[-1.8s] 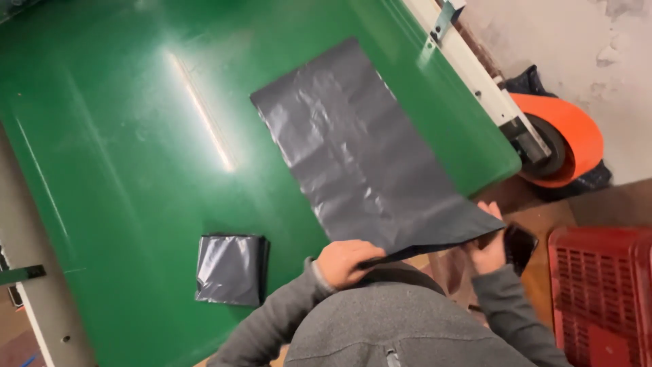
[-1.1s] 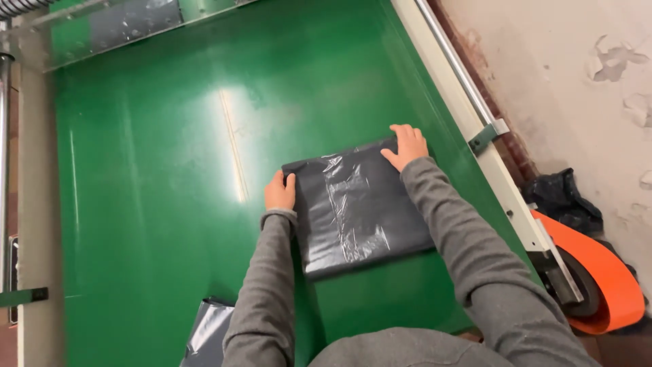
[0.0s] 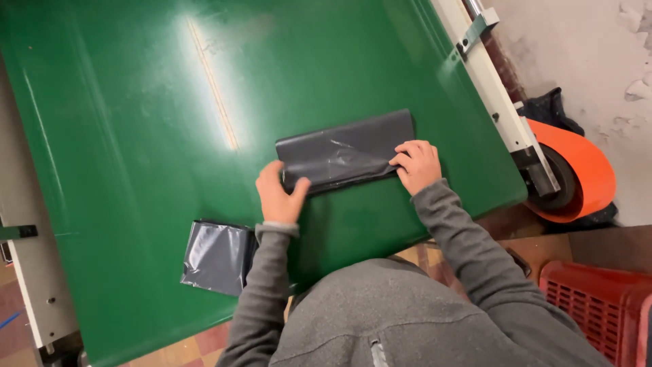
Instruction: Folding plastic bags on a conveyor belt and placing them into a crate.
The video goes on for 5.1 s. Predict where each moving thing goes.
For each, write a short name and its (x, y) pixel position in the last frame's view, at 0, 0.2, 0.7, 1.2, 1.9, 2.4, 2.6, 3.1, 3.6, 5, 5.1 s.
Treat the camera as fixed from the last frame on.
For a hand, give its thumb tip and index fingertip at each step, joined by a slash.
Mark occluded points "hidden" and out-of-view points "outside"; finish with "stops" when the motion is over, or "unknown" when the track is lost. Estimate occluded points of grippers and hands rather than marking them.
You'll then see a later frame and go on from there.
black plastic bag: (344, 152) (347, 152) (375, 178) (389, 167) (239, 238) (233, 252) (264, 280) outside outside hidden hidden
left hand: (296, 175)/(278, 161) (315, 197)/(308, 181) (353, 168)/(354, 185) (368, 155)/(355, 151) (213, 232)/(197, 231) (224, 247)/(213, 236) (251, 277)/(253, 259) (457, 347)/(474, 340) (363, 258)/(362, 241) (241, 308)/(207, 287) (224, 316)/(188, 294)
right hand: (400, 166)/(395, 162) (398, 170)/(393, 164) (377, 215)/(370, 209) (414, 179)/(416, 175) (256, 242)/(258, 220) (242, 268)/(244, 229) (269, 287)/(270, 250) outside outside (288, 245)/(276, 224) (275, 273)/(253, 239)

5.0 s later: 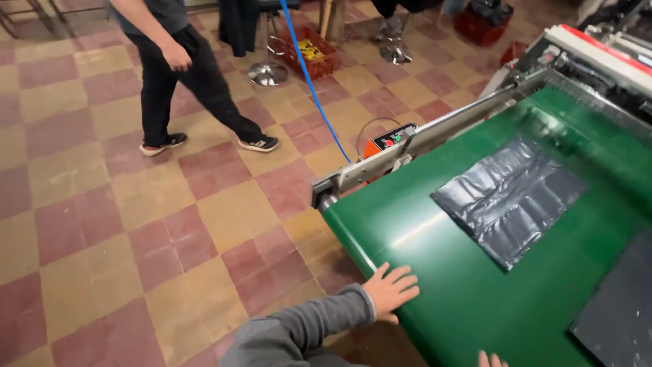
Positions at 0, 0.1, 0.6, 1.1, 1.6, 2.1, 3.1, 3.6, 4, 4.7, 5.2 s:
black plastic bag: (509, 201) (509, 201) (449, 208) (456, 219) (452, 233) (451, 228) (429, 247) (423, 278) (444, 259) (430, 263) (430, 263)
black plastic bag: (621, 306) (621, 306) (621, 306) (621, 306) (621, 306) (621, 306) (621, 306) (621, 306) (621, 306) outside outside
left hand: (392, 321)/(417, 289) (376, 305)/(403, 273) (350, 257)/(363, 250) (396, 211)/(398, 213) (416, 197)/(408, 195) (443, 235)/(442, 226) (372, 252)/(372, 253) (419, 253)/(407, 252) (457, 308)/(467, 298) outside (560, 299)/(551, 288)
right hand: (444, 351)/(473, 336) (418, 344)/(452, 317) (406, 326)/(414, 309) (472, 301)/(476, 297) (486, 240)/(492, 239) (475, 241)/(484, 236) (393, 268)/(399, 249) (419, 303)/(417, 297) outside outside outside

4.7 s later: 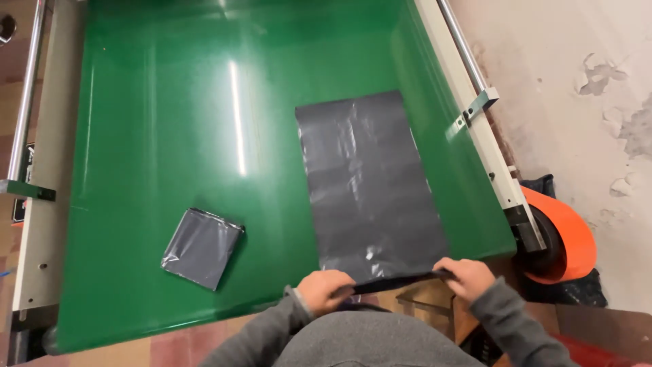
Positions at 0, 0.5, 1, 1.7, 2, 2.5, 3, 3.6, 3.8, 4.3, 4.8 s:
black plastic bag: (369, 189) (353, 163) (360, 170) (358, 187) (358, 186) (393, 201) (415, 188) (242, 221) (253, 223) (254, 241) (297, 317)
left hand: (349, 292)/(351, 284) (303, 129)/(295, 125) (340, 150)/(334, 143) (324, 217)/(315, 195) (326, 223)/(328, 218) (367, 170)/(370, 195) (372, 190)/(366, 182) (188, 229)/(176, 224) (201, 232)/(179, 215) (207, 246)/(199, 233) (281, 326)/(281, 311)
right hand: (447, 273)/(435, 259) (378, 112)/(380, 105) (374, 123)/(376, 112) (396, 202)/(395, 195) (383, 211)/(376, 192) (404, 243)/(400, 245) (409, 200)/(411, 186) (230, 241)/(234, 225) (234, 241)/(243, 222) (218, 249)/(216, 208) (304, 314)/(317, 295)

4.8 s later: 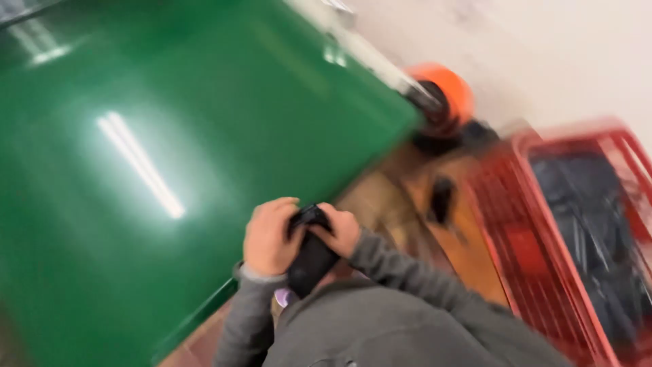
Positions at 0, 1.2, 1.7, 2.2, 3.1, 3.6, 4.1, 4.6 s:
black plastic bag: hidden hidden (17, 115) (17, 115) (99, 261) (140, 226) (142, 220) (132, 248)
left hand: (300, 228)/(293, 211) (362, 247)/(359, 239) (304, 267)/(288, 252) (228, 311)/(184, 289) (166, 346)/(161, 342) (63, 233)/(62, 234) (80, 229)/(68, 233) (66, 276)/(119, 250)
right hand: (313, 229)/(314, 210) (602, 148)/(628, 148) (346, 221)/(344, 190) (255, 283)/(224, 252) (258, 260)/(250, 257) (154, 164)/(153, 155) (160, 167)/(153, 158) (185, 213)/(176, 212)

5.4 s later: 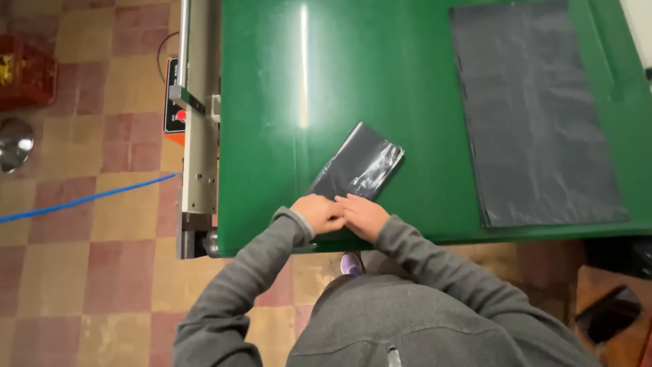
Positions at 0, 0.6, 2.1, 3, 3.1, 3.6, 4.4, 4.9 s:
black plastic bag: (359, 168) (374, 162) (369, 161) (369, 161) (369, 161) (369, 161) (369, 161) hidden
black plastic bag: (535, 114) (535, 114) (491, 106) (503, 131) (509, 131) (520, 150) (557, 150) (376, 161)
left hand: (342, 214)/(337, 209) (350, 154)/(336, 158) (432, 68)/(416, 64) (434, 117)/(425, 114) (464, 144)/(448, 121) (506, 188)/(496, 183) (527, 144)/(521, 136) (355, 151)/(344, 148)
right hand: (348, 220)/(336, 204) (392, 176)/(390, 174) (527, 63)/(534, 49) (552, 154)/(553, 148) (550, 156)/(550, 151) (503, 194)/(498, 178) (546, 171)/(552, 158) (390, 182)/(407, 160)

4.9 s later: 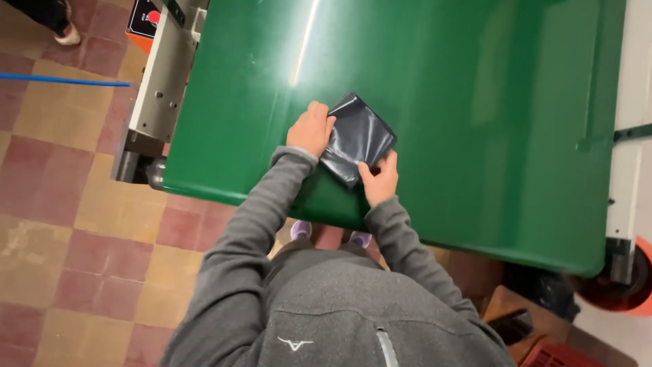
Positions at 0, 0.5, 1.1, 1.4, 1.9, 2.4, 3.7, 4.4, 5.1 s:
black plastic bag: (356, 139) (354, 162) outside outside outside outside hidden hidden hidden
black plastic bag: hidden hidden hidden hidden hidden hidden (500, 161) (491, 165) (467, 149)
left hand: (337, 122)/(327, 116) (344, 145)/(336, 135) outside outside outside outside (417, 232)/(438, 222) (467, 130)/(463, 120) (440, 88)/(427, 67)
right hand: (362, 164)/(385, 147) (357, 181)/(394, 149) outside outside outside outside (443, 260)/(450, 246) (556, 179)/(569, 163) (504, 115)/(515, 98)

